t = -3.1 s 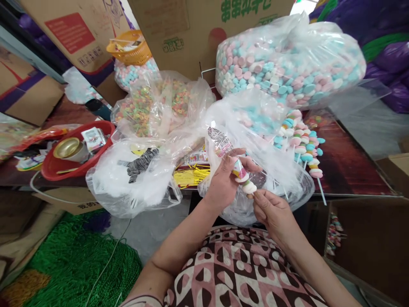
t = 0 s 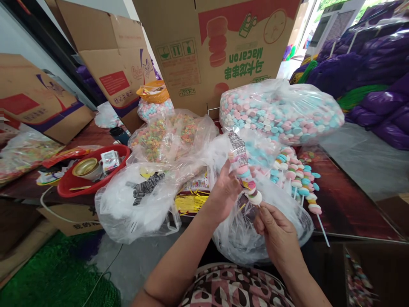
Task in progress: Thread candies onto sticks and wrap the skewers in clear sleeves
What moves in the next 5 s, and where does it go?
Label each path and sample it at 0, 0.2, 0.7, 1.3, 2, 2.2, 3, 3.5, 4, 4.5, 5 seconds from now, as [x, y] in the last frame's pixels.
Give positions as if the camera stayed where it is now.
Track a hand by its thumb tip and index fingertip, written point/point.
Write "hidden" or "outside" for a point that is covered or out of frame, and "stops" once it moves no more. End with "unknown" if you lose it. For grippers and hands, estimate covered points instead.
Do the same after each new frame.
pastel candy skewer: [246, 179] [239, 185] [238, 180] [232, 186] [229, 178] [232, 178] [235, 185] [237, 182] [237, 182] [247, 180] [246, 178]
clear printed sleeve: [239, 156] [228, 163] [226, 164] [216, 168] [221, 165] [224, 168] [228, 177] [231, 173] [234, 174] [246, 177] [246, 178]
left hand: [242, 176]/[242, 161] [241, 169]/[244, 161] [243, 175]/[243, 167] [224, 161]/[229, 166] [240, 174]/[241, 175] [235, 175]/[237, 167] [241, 176]/[244, 181] [247, 185]/[249, 179] [248, 184]/[249, 180] [252, 192]/[243, 202] [258, 202]/[252, 212]
right hand: [260, 208]/[253, 204] [256, 208]/[250, 207] [256, 210]/[251, 204] [256, 213]/[251, 222] [246, 210]/[244, 209] [250, 209]/[244, 207] [251, 206]/[244, 210] [251, 208]/[245, 211] [249, 204]/[244, 213] [258, 205]/[251, 202] [257, 206]/[252, 193]

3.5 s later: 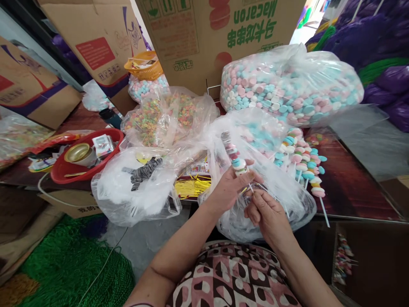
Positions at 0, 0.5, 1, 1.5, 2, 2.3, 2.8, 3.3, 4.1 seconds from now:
pastel candy skewer: [239, 166] [240, 166] [251, 163] [249, 162] [243, 162] [235, 165] [259, 179] [237, 176] [183, 164]
clear printed sleeve: [234, 156] [236, 158] [249, 161] [249, 162] [244, 165] [236, 166] [259, 179] [237, 176] [183, 165]
left hand: [252, 168]/[252, 163] [253, 167]/[253, 164] [255, 176]/[245, 187] [262, 186]/[254, 196] [261, 175]/[263, 176] [253, 177]/[261, 177] [264, 201]/[257, 209] [232, 193]/[230, 201] [187, 171]/[191, 179]
right hand: [253, 192]/[246, 195] [251, 188]/[245, 198] [261, 189]/[252, 186] [260, 190]/[254, 177] [254, 196]/[245, 189] [252, 197]/[247, 203] [249, 177]/[245, 167] [226, 177]/[231, 172] [208, 182]/[210, 186]

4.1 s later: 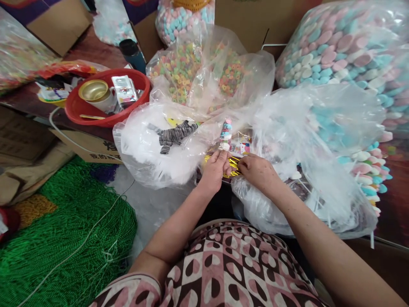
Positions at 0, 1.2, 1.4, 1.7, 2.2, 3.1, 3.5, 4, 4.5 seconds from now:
pastel candy skewer: [226, 136] [238, 130] [232, 128] [232, 127] [256, 138] [288, 152] [285, 145] [290, 142] [273, 171]
clear printed sleeve: [226, 136] [238, 131] [232, 129] [231, 128] [256, 139] [288, 152] [285, 145] [290, 142] [273, 171]
gold twist tie: hidden [245, 160] [244, 159] [242, 156] [245, 159] [265, 170] [271, 164] [273, 160] hidden
left hand: [229, 145]/[230, 156] [238, 144]/[239, 153] [232, 143]/[233, 151] [234, 143]/[237, 151] [252, 155]/[247, 165] [265, 164]/[262, 179] [271, 160]/[270, 173] [271, 161]/[269, 171] [276, 144]/[303, 155]
right hand: [241, 163]/[240, 167] [253, 163]/[249, 160] [257, 158]/[250, 151] [250, 158]/[244, 158] [258, 161]/[254, 164] [268, 168]/[261, 162] [274, 162]/[268, 166] [279, 162]/[271, 161] [285, 163]/[278, 164]

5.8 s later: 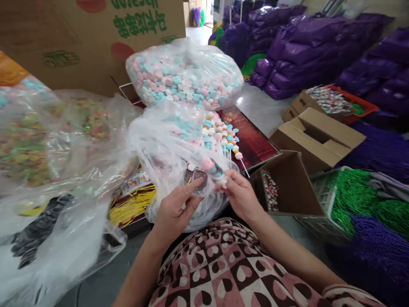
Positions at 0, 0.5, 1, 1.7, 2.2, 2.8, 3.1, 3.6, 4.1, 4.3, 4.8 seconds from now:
pastel candy skewer: [215, 172] [267, 193] hidden hidden hidden hidden hidden hidden hidden hidden hidden
clear printed sleeve: [215, 172] [267, 193] hidden hidden hidden hidden hidden hidden hidden hidden hidden
clear printed sleeve: hidden hidden [141, 177] [128, 181] [178, 183] [190, 183] [189, 185] [196, 184] [198, 172] [196, 170] [191, 169]
pastel candy skewer: [235, 148] [235, 148] [235, 148] [235, 148] [235, 148] [235, 148] [235, 148] [235, 148] [235, 148] [235, 149] [246, 147]
left hand: [198, 196]/[202, 179] [140, 185]/[144, 179] [145, 181]/[145, 180] [123, 181]/[130, 181] [172, 183]/[180, 181] [177, 186]/[175, 197] [177, 187]/[176, 202] [184, 183]/[187, 194] [182, 178]/[184, 184] [181, 178]/[182, 183] [180, 176]/[181, 181]

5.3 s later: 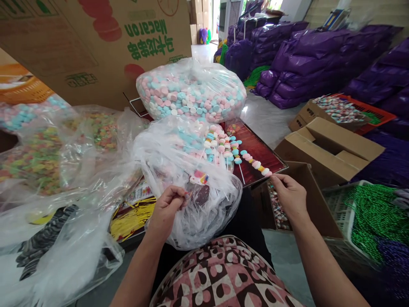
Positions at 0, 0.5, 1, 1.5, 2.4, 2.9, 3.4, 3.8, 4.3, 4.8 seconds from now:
clear printed sleeve: [194, 184] [207, 214] [210, 210] [209, 209] [196, 205] [181, 201] [189, 203] [195, 209] [198, 214] [195, 214]
pastel candy skewer: [256, 165] [232, 186] [219, 192] [213, 194] [206, 186] [216, 196] [219, 204] [212, 207] [205, 211] [203, 210]
left hand: [184, 198]/[183, 196] [200, 194]/[201, 181] [201, 192]/[204, 181] [197, 190]/[199, 181] [176, 187]/[178, 176] [161, 184]/[167, 177] [168, 185]/[173, 177] [176, 188]/[182, 181] [182, 191]/[187, 183] [184, 191]/[187, 182]
right hand: [272, 175]/[270, 176] [251, 194]/[250, 195] [237, 200]/[235, 199] [228, 208]/[225, 206] [222, 196]/[222, 196] [235, 209]/[234, 204] [241, 211]/[239, 207] [229, 215]/[229, 208] [223, 215]/[222, 216] [220, 216]/[220, 218]

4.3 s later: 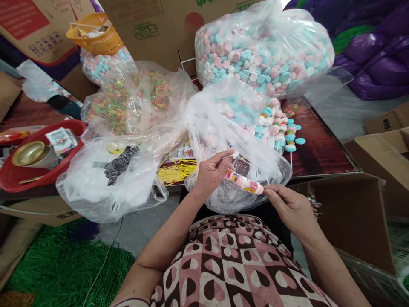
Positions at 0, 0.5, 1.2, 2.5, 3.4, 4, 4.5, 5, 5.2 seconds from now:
clear printed sleeve: [242, 182] [241, 180] [236, 158] [234, 154] [213, 144] [234, 153] [208, 151] [158, 151] [162, 151]
pastel candy skewer: [244, 182] [243, 181] [237, 160] [234, 154] [214, 147] [234, 153] [208, 151] [158, 151] [162, 151]
left hand: [231, 155]/[234, 151] [235, 155]/[236, 149] [240, 148]/[245, 146] [236, 158]/[240, 162] [228, 158]/[228, 172] [224, 169]/[224, 170] [202, 169]/[203, 173] [162, 159]/[169, 168] [166, 159]/[172, 168]
right hand: [266, 191]/[261, 192] [262, 192]/[259, 193] [255, 180]/[247, 178] [252, 179]/[244, 166] [245, 175]/[241, 177] [221, 155]/[230, 149] [194, 156]/[204, 155] [194, 167]/[198, 170] [195, 166]/[198, 170]

